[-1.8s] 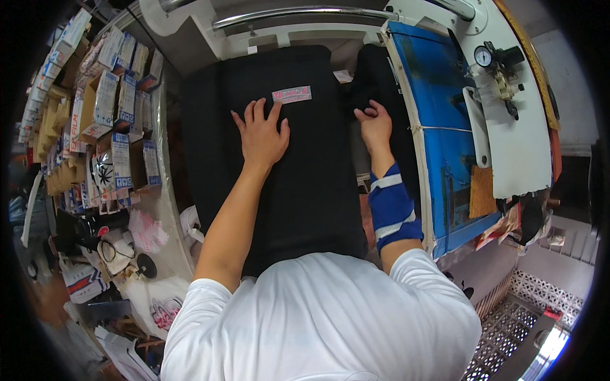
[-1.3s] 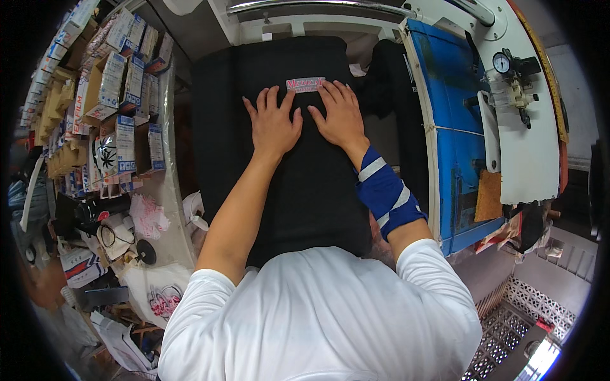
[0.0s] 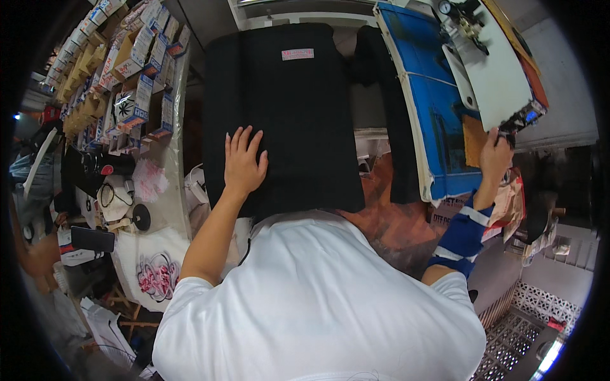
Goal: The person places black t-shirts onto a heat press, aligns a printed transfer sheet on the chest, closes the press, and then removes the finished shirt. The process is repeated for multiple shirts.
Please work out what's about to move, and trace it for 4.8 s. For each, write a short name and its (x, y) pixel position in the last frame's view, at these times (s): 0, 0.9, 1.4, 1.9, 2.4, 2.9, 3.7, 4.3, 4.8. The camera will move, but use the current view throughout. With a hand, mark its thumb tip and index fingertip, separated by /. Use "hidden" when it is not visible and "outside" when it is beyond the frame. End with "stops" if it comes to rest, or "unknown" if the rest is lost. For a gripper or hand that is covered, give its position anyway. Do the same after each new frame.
blue and white heat press head: (443, 95) (344, 114) (298, 135) stops
black t-shirt: hidden (478, 164) (478, 164) (450, 132) (516, 253) outside (426, 366) outside outside
left hand: (264, 153)/(260, 132) (202, 184)/(197, 173) (301, 287)/(311, 278) (390, 189)/(386, 186) (423, 330)/(426, 323) unknown
right hand: (491, 126)/(495, 137) (357, 136)/(416, 84) (397, 133)/(419, 110) (486, 175)/(485, 174) (542, 157)/(531, 112) outside (387, 356)/(384, 353) (330, 373)/(320, 380) (344, 368)/(345, 370)

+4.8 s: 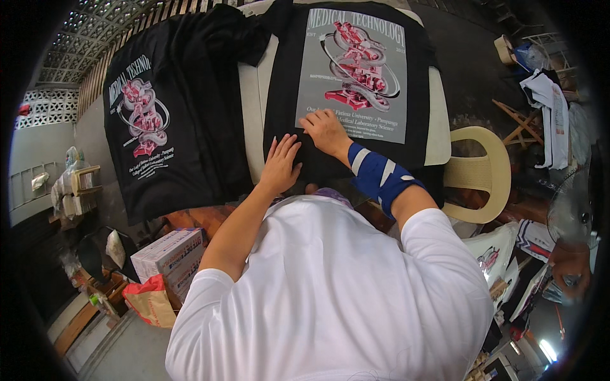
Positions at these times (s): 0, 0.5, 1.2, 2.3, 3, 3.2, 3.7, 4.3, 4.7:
black t-shirt: (348, 95) (348, 95) (348, 95) (341, 86) (365, 118) (383, 217) (329, 309) (239, 339) (246, 332)
large transfer film sheet: (353, 73) (351, 72) (358, 68) (407, 288) (406, 289) (410, 297) hidden hidden hidden
left hand: (298, 166)/(299, 144) (299, 164)/(301, 143) (300, 170)/(304, 147) (299, 32)/(298, 41) (369, 135)/(380, 114) (349, 276)/(348, 272) (348, 309)/(353, 315) (266, 340)/(261, 343) (287, 363)/(294, 369)
right hand: (306, 131)/(302, 123) (308, 126)/(301, 115) (384, 64)/(383, 58) (355, 298)/(349, 299) (374, 279)/(370, 281) (411, 253)/(396, 235) (317, 339)/(321, 337) outside (194, 352)/(199, 355)

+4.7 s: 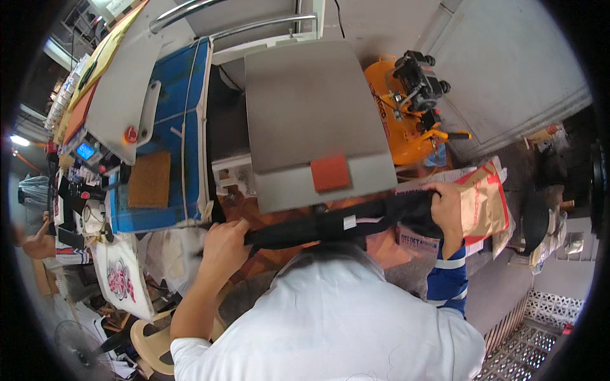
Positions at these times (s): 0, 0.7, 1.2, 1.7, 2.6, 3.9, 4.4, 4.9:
black t-shirt: (227, 119) (227, 119) (227, 119) (227, 119) (227, 119) (227, 119) (202, 152) (288, 214)
blue and white heat press head: (148, 129) (148, 129) (148, 129) (143, 130) (241, 107) (356, 86) (301, 84) (301, 84)
black t-shirt: (338, 224) (310, 98) (209, 83) stops
small logo transfer film: (203, 352) (203, 352) (319, 64) (351, 47) hidden hidden hidden hidden
left hand: (257, 246)/(242, 238) (210, 40)/(205, 44) (263, 71)/(259, 61) (110, 169)/(110, 182) (150, 230)/(149, 224) (137, 175)/(155, 177) (124, 110)/(132, 109) (206, 170)/(208, 156)
right hand: (435, 198)/(428, 189) (376, 27)/(379, 27) (322, 61)/(320, 55) (362, 39)/(361, 35) (266, 117)/(287, 78) (418, 87)/(448, 77) (150, 94)/(153, 102) (68, 301)/(61, 283)

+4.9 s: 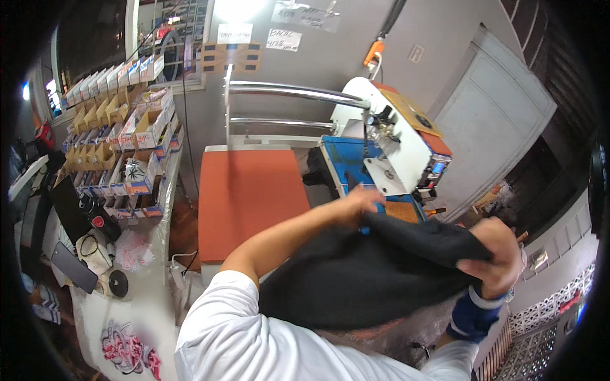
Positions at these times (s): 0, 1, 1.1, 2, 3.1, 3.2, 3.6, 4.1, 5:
black t-shirt: (372, 271) (263, 303) (264, 303) (252, 234) (258, 253) (259, 253) (258, 251) (257, 238) (258, 240)
left hand: (362, 228)/(377, 217) (187, 312)/(187, 306) (182, 298)/(182, 291) (181, 131)/(176, 131) (225, 155)/(217, 150) (245, 164)/(239, 153) (229, 186)/(227, 175) (185, 256)/(189, 258) (179, 265)/(183, 263)
right hand: (456, 263)/(458, 242) (339, 285)/(334, 283) (344, 282)/(343, 281) (340, 140)/(342, 139) (278, 157)/(288, 150) (254, 166)/(261, 156) (279, 192)/(285, 176) (340, 253)/(336, 257) (338, 254)/(334, 255)

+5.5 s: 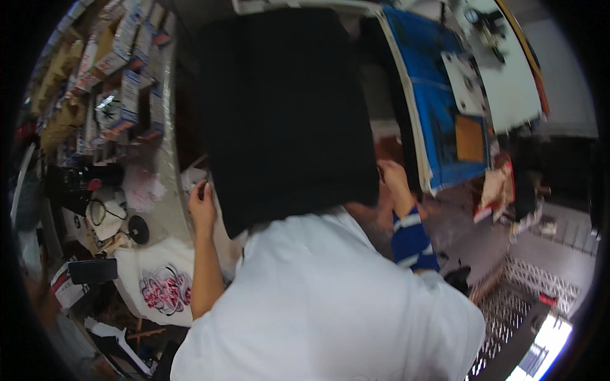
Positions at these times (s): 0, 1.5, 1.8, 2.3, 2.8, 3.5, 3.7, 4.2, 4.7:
left hand: (207, 185)/(204, 180) (201, 42)/(197, 39) (191, 62)/(199, 65) (188, 54)/(183, 58) (189, 50)/(189, 52) (194, 55)/(194, 50) (182, 58)/(182, 51) (186, 81)/(182, 75) (206, 191)/(207, 191)
right hand: (379, 160)/(376, 162) (332, 20)/(340, 21) (341, 32)/(333, 34) (356, 32)/(358, 38) (364, 33)/(365, 40) (360, 38)/(365, 47) (356, 33)/(359, 42) (355, 55)/(360, 61) (380, 155)/(372, 156)

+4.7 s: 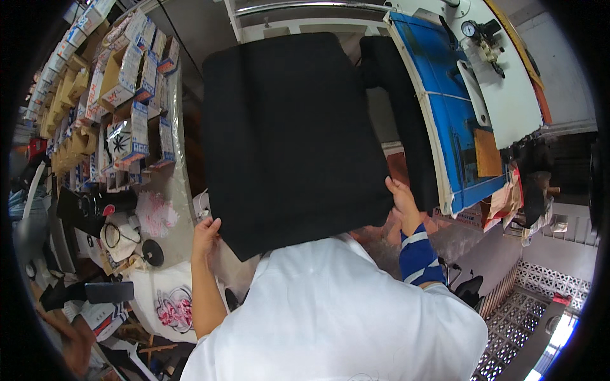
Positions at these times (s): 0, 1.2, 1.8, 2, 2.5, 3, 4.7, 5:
large transfer film sheet: (173, 305) (177, 322) (148, 362) (171, 380) (318, 162) (290, 137) (285, 137) (289, 131)
left hand: (219, 219)/(220, 219) (200, 272)/(186, 280) (167, 362)/(160, 359) (185, 314)/(165, 304) (291, 183)/(285, 168) (230, 66)/(235, 57) (248, 175)/(240, 155) (246, 172)/(237, 153)
right hand: (387, 178)/(379, 179) (391, 146)/(392, 144) (322, 174)/(322, 170) (285, 213)/(278, 200) (343, 148)/(340, 145) (330, 187)/(336, 159) (346, 163)/(349, 141) (344, 158)/(347, 137)

